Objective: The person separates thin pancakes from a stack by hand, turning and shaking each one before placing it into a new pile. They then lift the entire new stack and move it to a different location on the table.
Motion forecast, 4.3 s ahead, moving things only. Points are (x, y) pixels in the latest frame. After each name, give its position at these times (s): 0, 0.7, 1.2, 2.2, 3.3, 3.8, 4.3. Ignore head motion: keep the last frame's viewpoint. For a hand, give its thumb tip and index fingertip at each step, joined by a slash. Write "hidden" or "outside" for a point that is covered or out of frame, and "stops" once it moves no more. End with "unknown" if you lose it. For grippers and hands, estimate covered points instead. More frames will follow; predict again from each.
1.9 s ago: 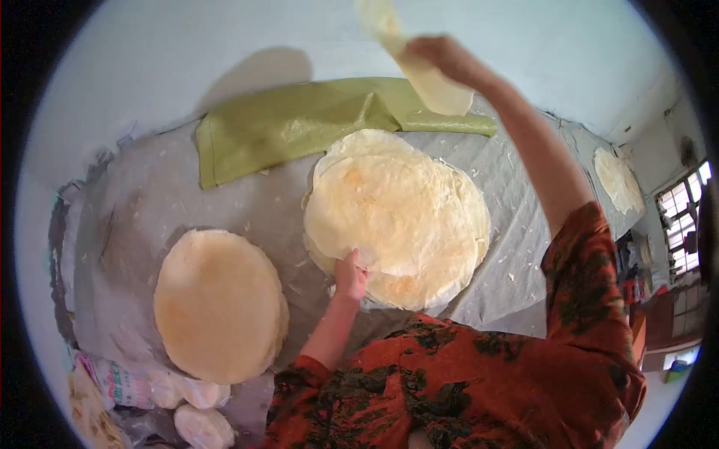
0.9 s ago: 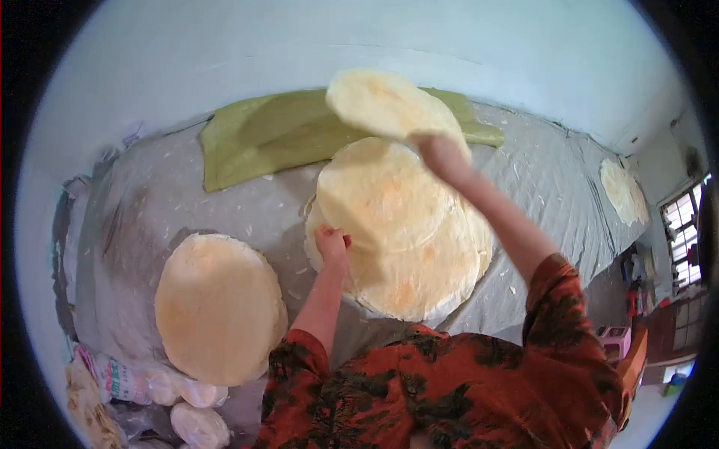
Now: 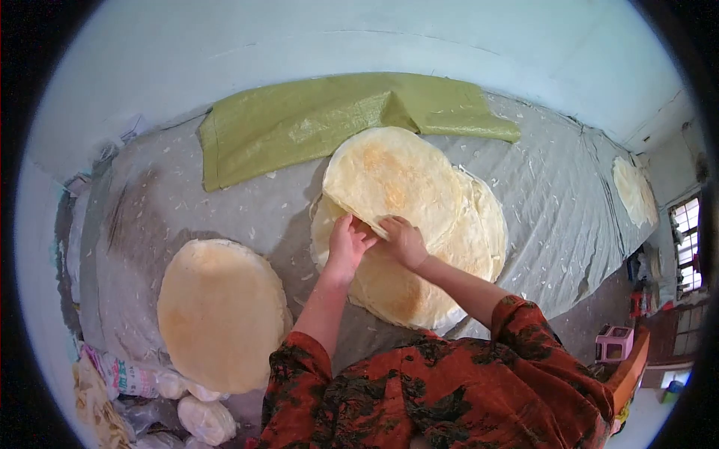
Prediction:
stack of thin golden pancakes: (393, 185) (393, 182) (454, 109) (441, 259) (429, 238) (426, 254) (506, 155)
left hand: (353, 216)/(356, 212) (352, 215)/(355, 212) (365, 238)/(356, 229) (395, 306)/(396, 296) (369, 292)/(356, 289) (374, 290)/(384, 283) (366, 287)/(361, 285)
right hand: (384, 231)/(387, 222) (394, 230)/(391, 224) (484, 107)/(486, 107) (424, 307)/(428, 302) (422, 289)/(424, 285) (402, 318)/(408, 308) (544, 160)/(541, 153)

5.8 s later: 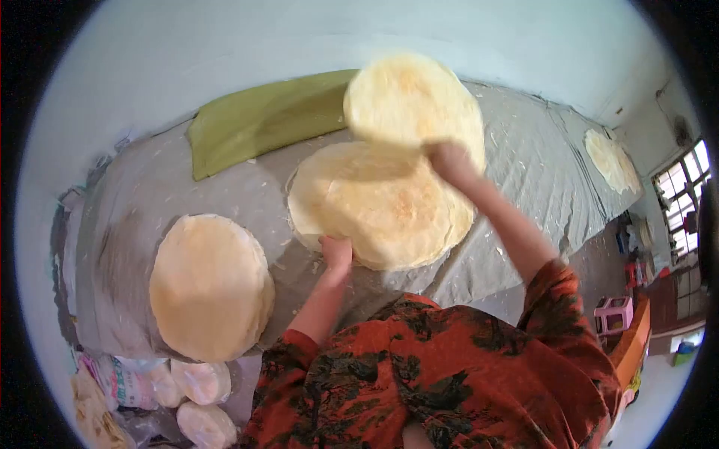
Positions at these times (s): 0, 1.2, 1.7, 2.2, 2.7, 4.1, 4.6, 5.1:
stack of thin golden pancakes: (413, 107) (394, 199) (374, 127) (354, 201) (370, 185) (380, 204) (378, 205) (272, 211)
left hand: (347, 239)/(336, 235) (343, 233)/(356, 228) (322, 224)/(348, 225) (312, 234)/(341, 224) (284, 219)/(315, 200) (323, 207)/(319, 204) (324, 204)/(313, 207) (209, 253)/(192, 233)
right hand: (432, 155)/(427, 153) (374, 264)/(378, 247) (418, 139)/(412, 136) (371, 242)/(372, 236) (432, 161)/(426, 153) (448, 170)/(436, 182) (421, 171)/(420, 181) (340, 150)/(334, 133)

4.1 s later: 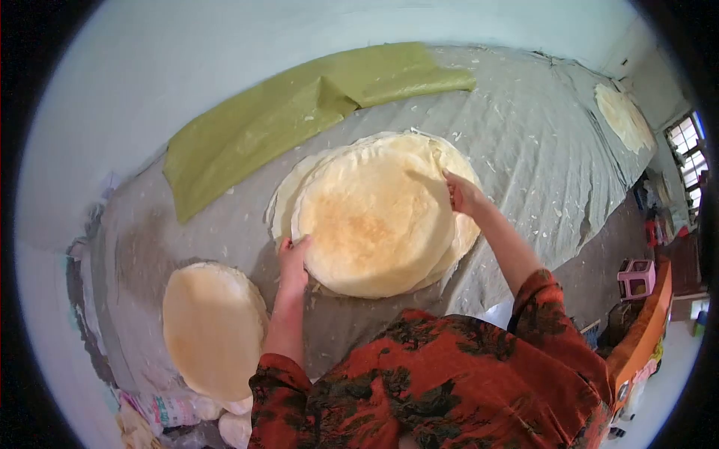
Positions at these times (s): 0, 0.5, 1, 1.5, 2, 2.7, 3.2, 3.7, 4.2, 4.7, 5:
stack of thin golden pancakes: (373, 219) (371, 220) (241, 286) (211, 331) stops
stack of thin pale pancakes: hidden hidden hidden (382, 203) (382, 203) (382, 203) (382, 203) (382, 203) (414, 205) (412, 136) (410, 166)
left hand: (309, 238)/(305, 233) (308, 237)/(299, 238) (191, 349)/(173, 327) (207, 378)/(190, 377) (197, 404)/(201, 389) (210, 403)/(206, 397) (243, 413)/(244, 411) (245, 417)/(245, 416) (359, 265)/(362, 263) (374, 257)/(370, 247) (342, 237)/(360, 231)
right hand: (447, 170)/(435, 183) (415, 176)/(416, 184) (292, 210)/(285, 179) (224, 288)/(222, 270) (180, 276)/(187, 252) (217, 370)/(193, 348) (228, 370)/(206, 356) (309, 323)/(290, 293) (404, 281)/(397, 244) (445, 130)/(436, 130) (432, 232)/(418, 226)

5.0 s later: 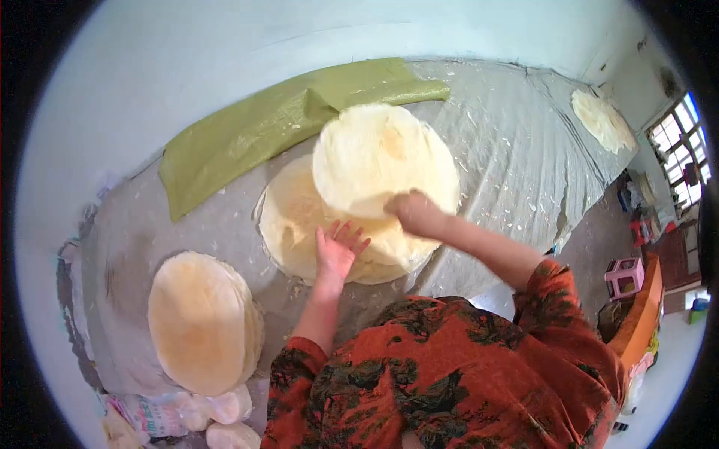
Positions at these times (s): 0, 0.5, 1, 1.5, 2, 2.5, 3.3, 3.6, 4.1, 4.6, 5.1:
stack of thin pale pancakes: (384, 162) (380, 192) (388, 161) (391, 195) (386, 174) (401, 172) (397, 184) (396, 186) (417, 112) (473, 74) (457, 150)
left hand: (323, 227)/(340, 222) (344, 239)/(344, 236) (345, 235)/(341, 234) (347, 225)/(347, 223) (333, 233)/(330, 232) (344, 224)/(338, 223) (367, 241)/(360, 227) (366, 235)/(360, 230) (365, 234)/(360, 228) (350, 245)/(345, 238) (387, 229)/(426, 236)
right hand: (404, 218)/(392, 214) (378, 159)/(376, 158) (415, 215)/(406, 210) (419, 247)/(409, 234) (414, 169)/(415, 170) (411, 211)/(408, 210) (389, 231)/(390, 223) (377, 240)/(386, 224) (432, 98)/(432, 94) (487, 56)/(487, 51) (498, 87)/(487, 79)

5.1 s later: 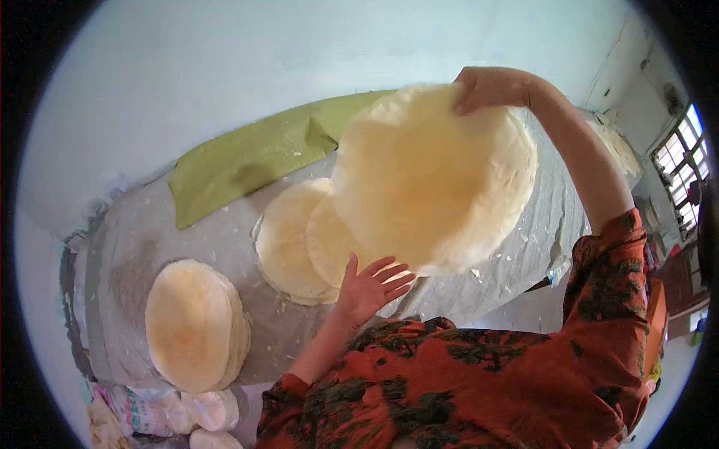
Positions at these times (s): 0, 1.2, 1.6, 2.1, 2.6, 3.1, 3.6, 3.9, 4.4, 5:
stack of thin pale pancakes: (433, 180) (369, 231) (364, 220) (309, 173) (307, 223) (306, 232) (288, 136) (301, 212) (306, 233) (309, 211)
left hand: (360, 252)/(398, 261) (327, 275)/(323, 273) (314, 273)/(310, 268) (272, 278)/(265, 277) (276, 274)/(281, 270) (275, 269)/(286, 265) (266, 273)/(267, 277) (287, 297)/(276, 299) (303, 293)/(304, 292) (300, 279)/(303, 275)
right hand: (461, 117)/(455, 110) (380, 279)/(375, 271) (373, 257)/(377, 252) (328, 223)/(322, 222) (317, 255)/(314, 254) (295, 287)/(295, 273) (300, 118)/(300, 113) (321, 251)/(316, 251) (319, 273)/(318, 273) (327, 220)/(331, 217)

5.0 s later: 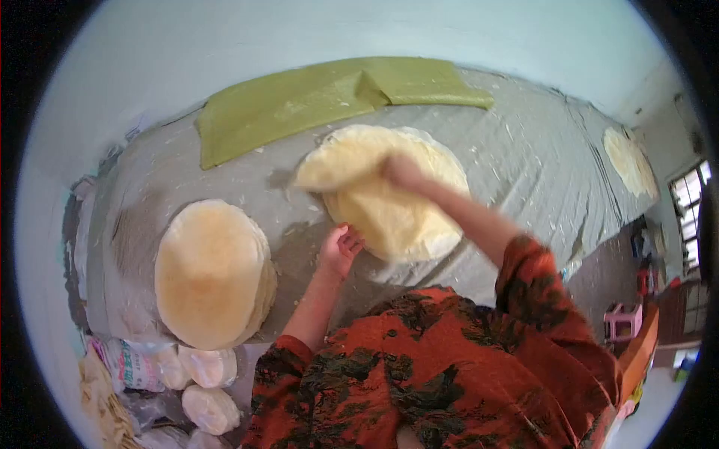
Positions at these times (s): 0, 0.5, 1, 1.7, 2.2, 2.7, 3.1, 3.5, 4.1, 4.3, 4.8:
stack of thin pale pancakes: (362, 161) (409, 145) (417, 182) (410, 188) (416, 107) (431, 66) (413, 157) (419, 166) (412, 189) (414, 186) (408, 201)
left hand: (345, 230)/(348, 226) (366, 246)/(356, 243) (380, 241)/(383, 237) (380, 235)/(384, 225) (368, 244)/(360, 238) (380, 243)/(377, 228) (352, 210)/(338, 203) (368, 221)/(376, 215) (383, 217)/(380, 210) (387, 221)/(372, 206) (357, 244)/(358, 230)
right hand: (380, 172)/(384, 170) (425, 199)/(419, 196) (425, 224)/(422, 225) (415, 236)/(419, 229) (448, 138)/(439, 132) (461, 43)/(461, 39) (423, 195)/(422, 195) (430, 202)/(426, 201) (397, 253)/(401, 230) (413, 263)/(420, 242) (479, 207)/(454, 207)

